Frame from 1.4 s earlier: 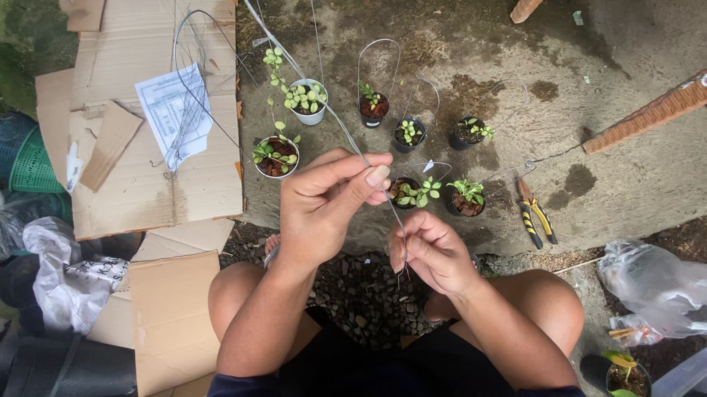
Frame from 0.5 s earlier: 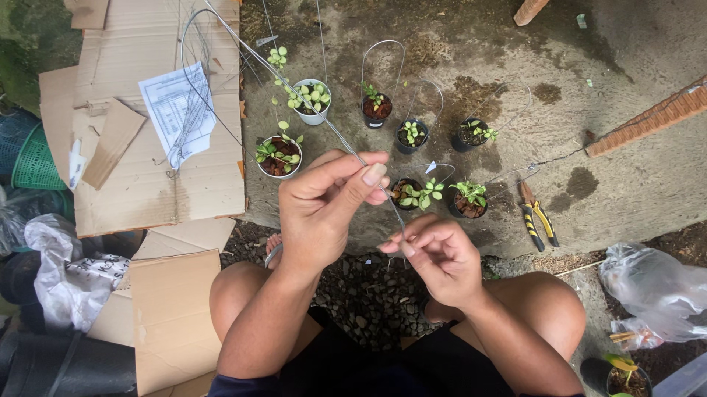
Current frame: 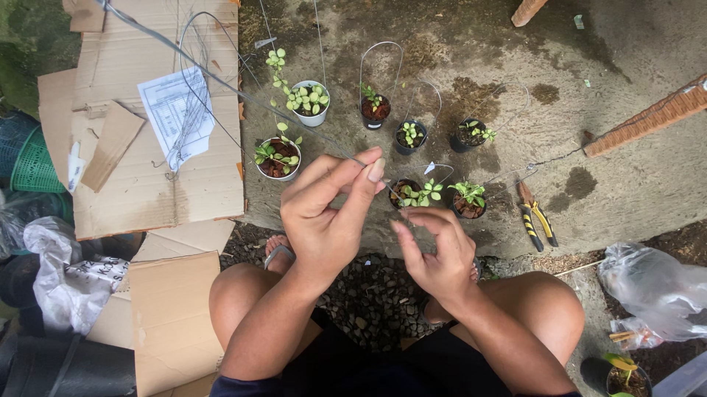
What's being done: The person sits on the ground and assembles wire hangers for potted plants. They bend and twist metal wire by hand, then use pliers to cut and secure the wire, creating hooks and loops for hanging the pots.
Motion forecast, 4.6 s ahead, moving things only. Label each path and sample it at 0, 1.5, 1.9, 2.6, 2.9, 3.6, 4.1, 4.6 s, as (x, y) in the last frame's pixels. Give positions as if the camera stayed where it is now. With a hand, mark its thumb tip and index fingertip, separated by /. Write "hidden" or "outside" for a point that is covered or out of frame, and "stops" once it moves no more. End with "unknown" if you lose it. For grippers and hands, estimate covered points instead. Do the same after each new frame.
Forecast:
twisted metal wire hanger: (276, 112) (225, 136) (222, 144) (252, 123) (302, 125) (292, 191) (231, 244) (257, 306)
left hand: (375, 170)/(374, 150) (343, 159)/(340, 142) (339, 160)/(338, 143) (328, 175)/(339, 169) (309, 138)/(315, 127) (140, 122)/(177, 100) (53, 149)/(70, 169) (55, 230)/(83, 284)
right hand: (395, 224)/(413, 216) (393, 209)/(427, 196) (421, 193)/(432, 189) (414, 262)/(409, 267) (423, 251)/(422, 245) (466, 264)/(469, 258) (419, 308)/(411, 301) outside

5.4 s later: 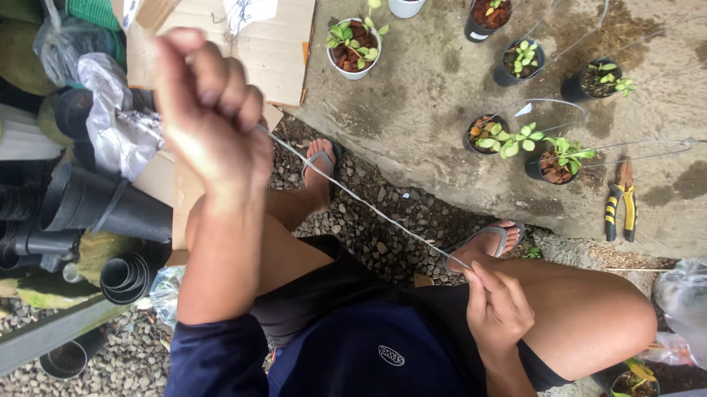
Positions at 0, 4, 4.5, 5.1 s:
twisted metal wire hanger: (337, 184) (640, 79) (642, 61) outside
right hand: (471, 269)/(477, 264) (514, 244)/(511, 239) (514, 244)/(514, 234) (589, 220)/(588, 217)

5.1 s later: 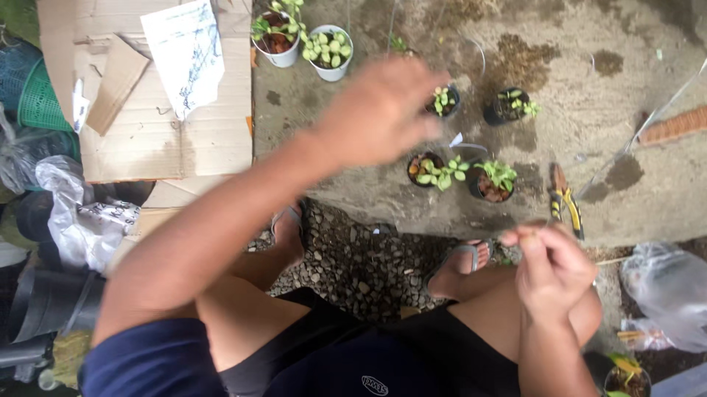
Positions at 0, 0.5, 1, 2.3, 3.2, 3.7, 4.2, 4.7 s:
twisted metal wire hanger: (624, 149) (589, 174) (561, 194) (433, 97) (326, 149) (320, 150) (302, 151) (201, 163)
small black pot with round-leaved plant and wire loop: (428, 170) (427, 164) (313, 154) (279, 147) stops
left hand: (418, 118)/(423, 78) (441, 126)/(439, 124) (316, 110)/(317, 108) (259, 111)/(228, 74) (328, 155)/(347, 133) (338, 175)/(355, 156) (321, 178)/(336, 162) (240, 188)/(251, 167)
right hand: (528, 241)/(526, 237) (536, 245)/(534, 243) (525, 241)/(527, 241) (450, 240)/(445, 235) (429, 261)/(423, 247) (678, 193)/(692, 188) (614, 123)/(628, 113) (599, 110)/(588, 112)

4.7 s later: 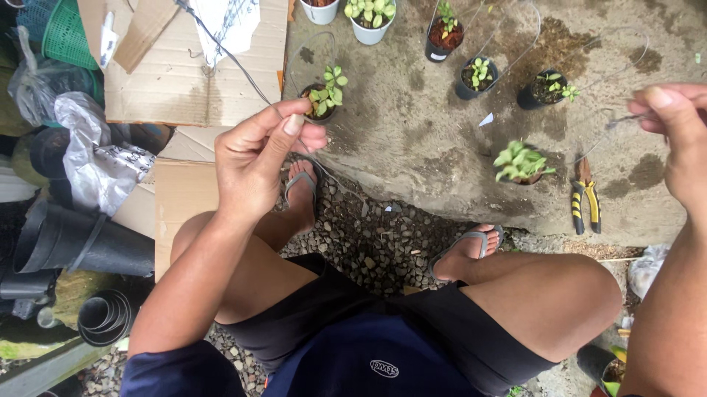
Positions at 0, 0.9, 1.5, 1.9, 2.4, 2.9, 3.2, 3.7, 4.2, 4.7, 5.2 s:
twisted metal wire hanger: (260, 90) (217, 88) (237, 73) (239, 56) (243, 61) (249, 23) (177, 18) (160, 57) (216, 6) (268, 27) outside
small black pot with leafy plant and hooked wire hanger: (521, 165) (374, 108) (375, 104) (375, 105) (370, 96) stops
left hand: (294, 122)/(306, 104) (261, 117)/(268, 97) (273, 95)/(278, 73) (281, 94)/(288, 71) (284, 98)/(291, 76) (273, 51)/(278, 19) (235, 51)/(243, 21) (246, 78)/(255, 61) (265, 78)/(274, 50) (282, 49)/(291, 19) outside
right hand: (660, 93)/(646, 97) (407, 10)/(404, 12) (399, 3)/(406, 0) (396, 11)/outside (468, 139)/(476, 123) (352, 286)/(373, 292) (353, 289)/(373, 291) (357, 279)/(372, 276) (367, 227)/(375, 222) (426, 202)/(431, 181) (451, 119)/(456, 93)

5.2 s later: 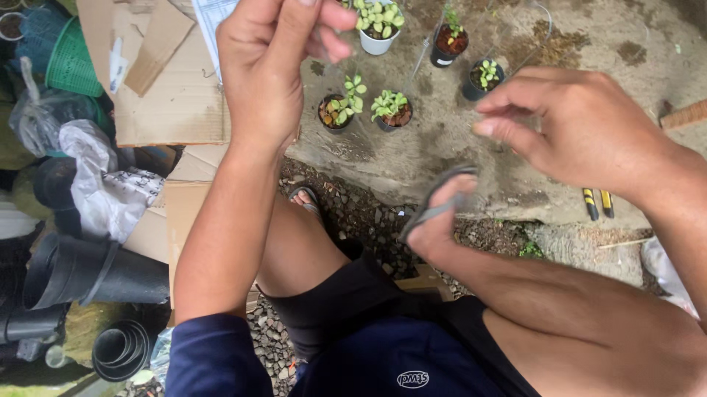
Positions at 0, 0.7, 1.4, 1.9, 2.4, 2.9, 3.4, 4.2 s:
twisted metal wire hanger: (305, 15) outside outside outside outside outside outside outside
left hand: outside outside (331, 33)/(334, 9) (332, 61)/(332, 41) (337, 66)/(340, 47) (336, 60)/(338, 45) (337, 67)/(339, 53) (336, 67)/(336, 53)
right hand: (480, 136)/(481, 112) (336, 18)/(332, 3) (338, 68)/(337, 35) (329, 5)/outside outside outside (330, 7)/outside (331, 7)/outside

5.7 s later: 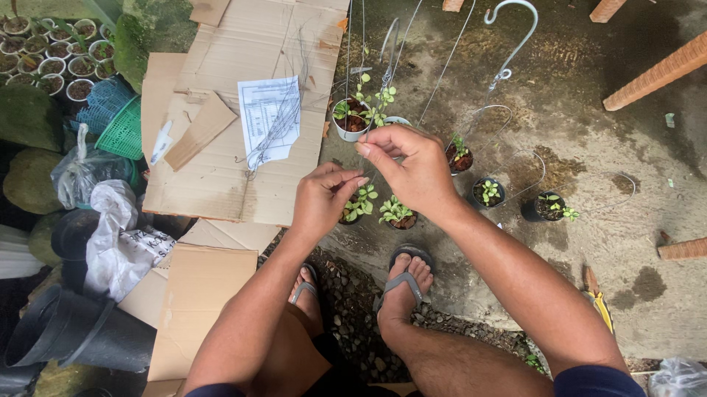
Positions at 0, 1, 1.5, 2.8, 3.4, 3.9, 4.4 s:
twisted metal wire hanger: (378, 110) (373, 118) (353, 121) (347, 144) (350, 145) (348, 146) (342, 148)
left hand: (362, 183)/(362, 171) (359, 182)/(359, 175) (357, 179)/(356, 173) (343, 190)/(347, 183) stops
right hand: (364, 149)/(365, 140) (364, 147)/(364, 139) (359, 148)/(359, 134) (349, 212)/(348, 208) (353, 219)/(352, 215) (359, 223)/(351, 222) (349, 205)/(354, 191)

